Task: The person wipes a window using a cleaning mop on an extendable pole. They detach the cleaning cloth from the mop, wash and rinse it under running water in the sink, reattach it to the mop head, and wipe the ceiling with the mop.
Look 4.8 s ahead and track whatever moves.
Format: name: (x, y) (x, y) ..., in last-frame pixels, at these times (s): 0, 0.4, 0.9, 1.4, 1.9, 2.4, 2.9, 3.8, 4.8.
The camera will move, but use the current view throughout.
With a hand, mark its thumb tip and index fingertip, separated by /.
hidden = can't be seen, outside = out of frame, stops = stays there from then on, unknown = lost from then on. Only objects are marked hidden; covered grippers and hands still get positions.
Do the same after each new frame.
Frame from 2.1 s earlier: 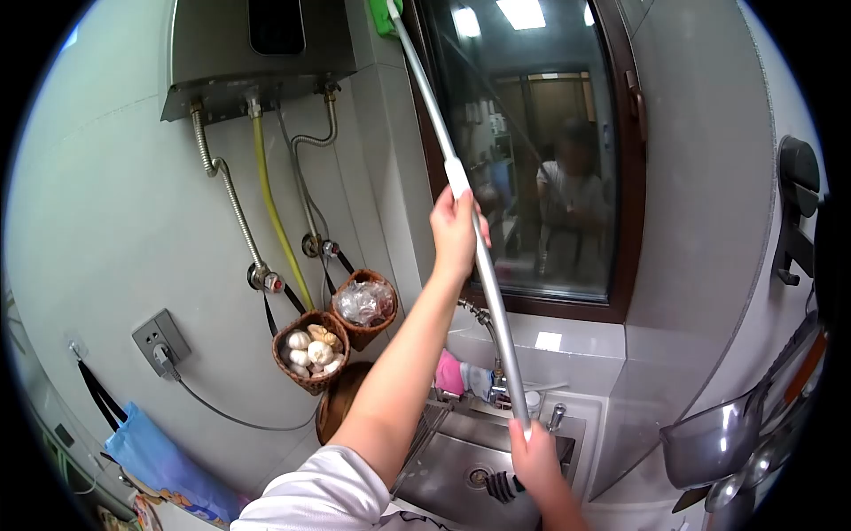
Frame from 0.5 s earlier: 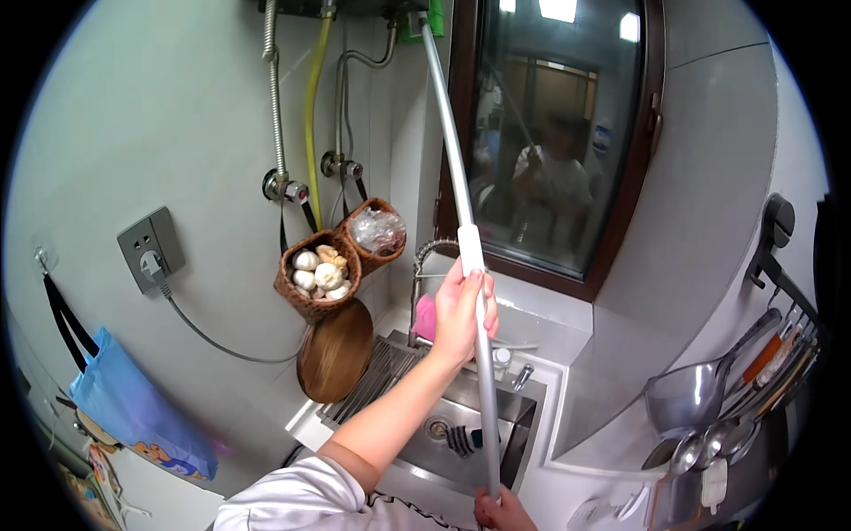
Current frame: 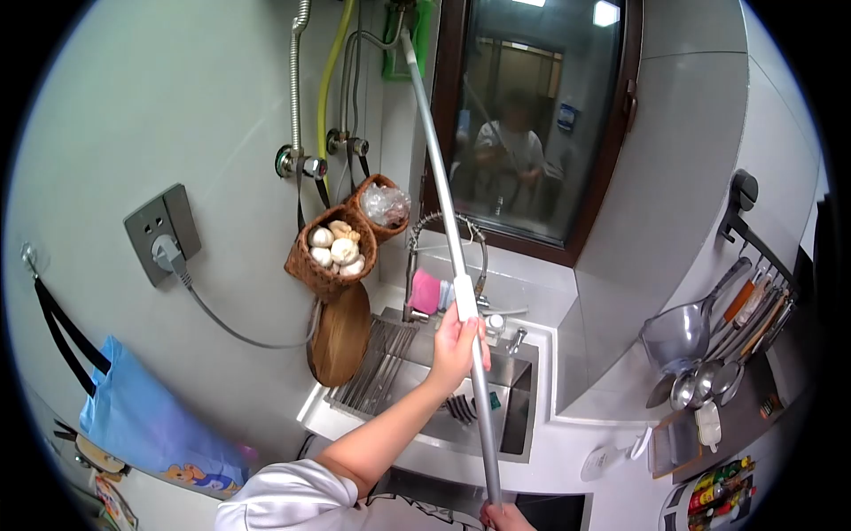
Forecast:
flat mop with silver extendable pole: (463, 285) (473, 405) (499, 472) (591, 476) (548, 419) (542, 302) (632, 197) (645, 65) (618, 64)
green cleaning cloth: (406, 42) (406, 167) (443, 216) (490, 136) (521, 85) (540, 54) outside outside hidden
left hand: (473, 317)/(476, 304) (483, 424)/(484, 419) (517, 499)/(514, 492) (615, 510)/(619, 489) (598, 450)/(597, 439) (593, 358)/(587, 324) (651, 206)/(651, 187) (635, 41)/(633, 48) (626, 39)/(621, 45)
right hand: (499, 514)/(486, 515) outside outside outside outside (499, 506)/(503, 509) (568, 471)/(565, 466) (670, 319)/(654, 342) (594, 281)/(588, 297)

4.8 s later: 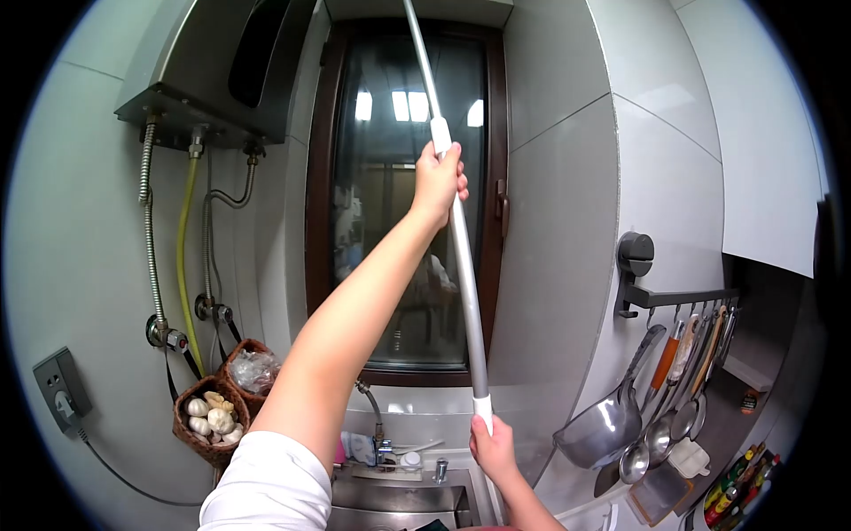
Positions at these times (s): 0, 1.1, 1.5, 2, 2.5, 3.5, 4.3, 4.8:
flat mop with silver extendable pole: (449, 179) (434, 176) (432, 180) (494, 187) (542, 198) (365, 184) (502, 189) (436, 197)
green cleaning cloth: hidden hidden (399, 17) (457, 26) hidden hidden hidden hidden
left hand: (460, 145)/(456, 154) (434, 127)/(431, 132) (423, 129)/(421, 136) (474, 123)/(469, 129) (535, 145)/(528, 148) (374, 120)/(373, 125) (495, 123)/(491, 127) (431, 133)/(425, 139)
right hand: (473, 419)/(473, 435) (483, 406)/(475, 427) (474, 372)/(474, 396) (543, 378)/(530, 403) (561, 397)/(546, 420) (390, 392)/(397, 419) (504, 440)/(496, 459) (473, 462)/(470, 476)

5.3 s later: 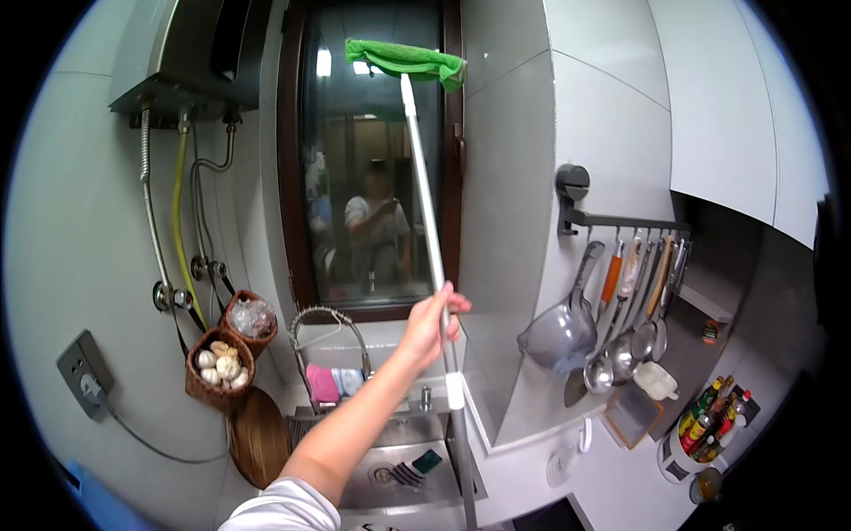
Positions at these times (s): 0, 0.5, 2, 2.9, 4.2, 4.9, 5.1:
flat mop with silver extendable pole: (443, 312) (452, 504) (400, 529) (398, 466) (398, 506) stops
green cleaning cloth: (406, 61) (384, 277) (393, 503) (390, 454) (398, 505) (392, 479) (355, 482)
left hand: (444, 285)/(461, 301) outside (344, 491)/(358, 485) (360, 454)/(372, 471) (375, 493)/(374, 505) (371, 471)/(368, 480) (364, 487)/(356, 480)
right hand: outside outside outside/(392, 508) (420, 420)/(423, 434) (415, 484)/(412, 483) (408, 463)/(414, 468) (371, 432)/(366, 424)

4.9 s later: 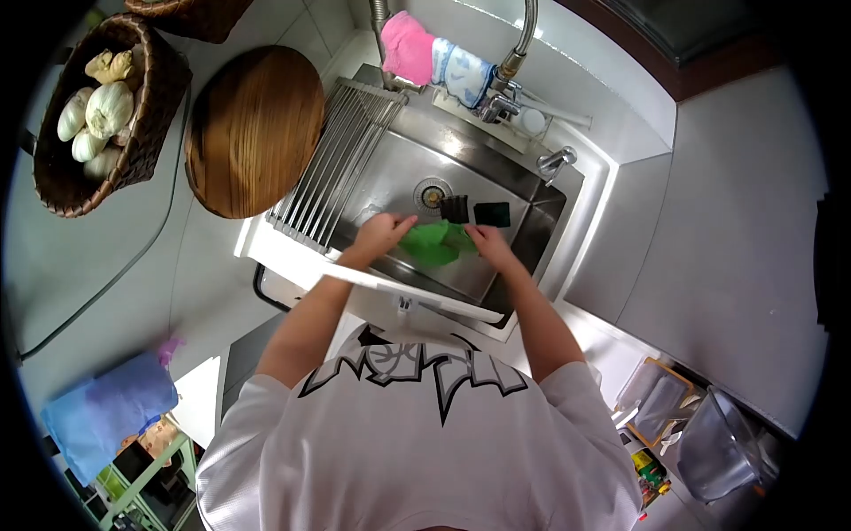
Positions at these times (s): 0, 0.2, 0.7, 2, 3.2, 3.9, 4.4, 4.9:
green cleaning cloth: (432, 242) (380, 227) (401, 190) (448, 195) (446, 181) (433, 165) (437, 190) (443, 187)
left hand: (411, 223)/(400, 228) (387, 245)/(385, 221) (400, 166)/(387, 182) (371, 54)/(364, 51) (452, 161)/(456, 149) (429, 148)/(431, 158) (443, 156)/(457, 165) (438, 147)/(451, 158)
right hand: (467, 229)/(468, 237) (445, 173)/(447, 152) (413, 88)/(421, 77) (449, 187)/(455, 184) (451, 146)/(453, 153) (458, 140)/(461, 143) (448, 142)/(451, 154) (472, 135)/(469, 150)

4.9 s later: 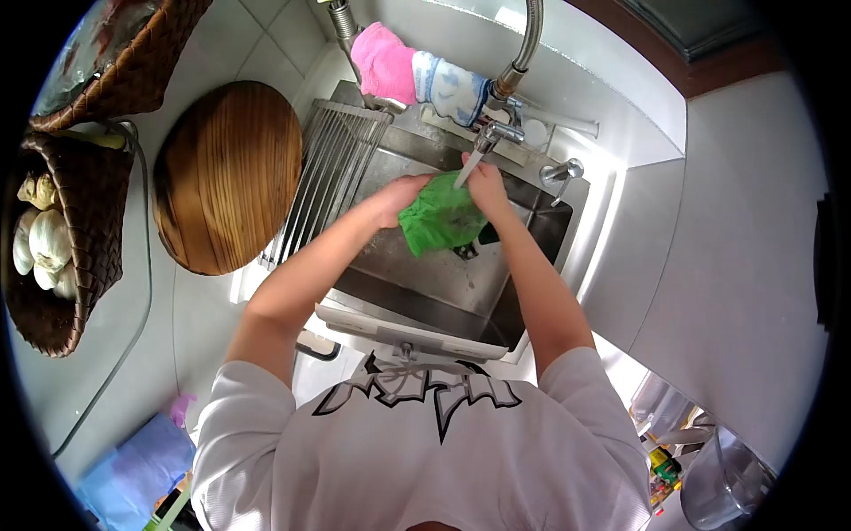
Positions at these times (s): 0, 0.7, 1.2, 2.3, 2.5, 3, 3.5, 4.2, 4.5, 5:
green cleaning cloth: (440, 215) (451, 212) (430, 194) (431, 190) (428, 208) (440, 183) (436, 213) (461, 196) (449, 186) (470, 199)
left hand: (431, 173)/(446, 183) (465, 181)/(453, 183) (424, 194)/(421, 192) (398, 167)/(408, 171) (419, 183)/(436, 186) (424, 166)/(425, 172) (432, 185)/(444, 181) (429, 222)/(429, 211) (419, 161)/(434, 175) (419, 175)/(434, 180)
right hand: (467, 155)/(465, 170) (455, 200)/(467, 195) (454, 181)/(459, 172) (474, 168)/(468, 169) (406, 206)/(410, 200) (474, 150)/(469, 157) (439, 208)/(447, 177) (497, 158)/(486, 159) (485, 166)/(478, 158) (405, 190)/(419, 201)

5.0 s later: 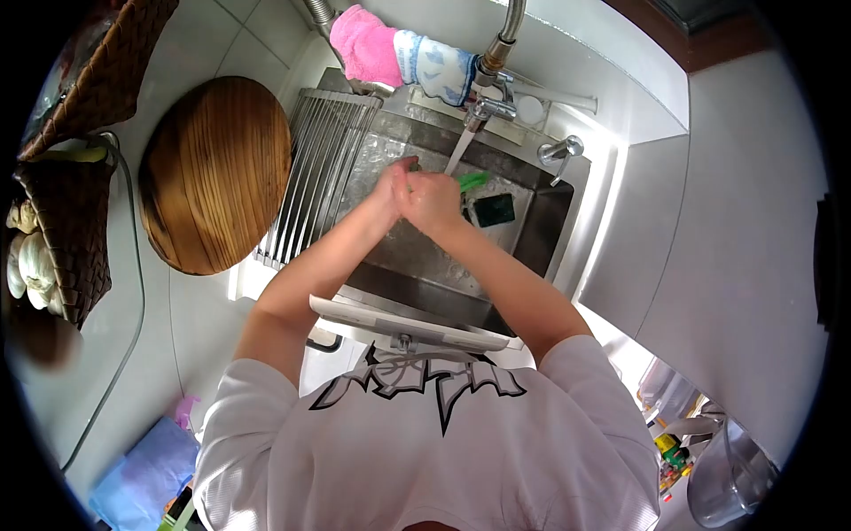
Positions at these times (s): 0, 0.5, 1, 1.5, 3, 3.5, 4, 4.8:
green cleaning cloth: (465, 182) (437, 188) (431, 175) (411, 191) (423, 197) (416, 192) (427, 183) (435, 194)
left hand: (412, 159)/(428, 163) (415, 167)/(417, 172) (411, 155)/(416, 165) (402, 161)/(441, 166) (424, 169)/(438, 178) (400, 202)/(400, 200) (413, 154)/(437, 166) (427, 172)/(433, 178)
right hand: (396, 175)/(411, 186) (484, 141)/(469, 158) (428, 189)/(432, 173) (444, 190)/(456, 155) (444, 146)/(447, 163) (457, 208)/(446, 178) (442, 167)/(439, 165) (454, 159)/(453, 156)

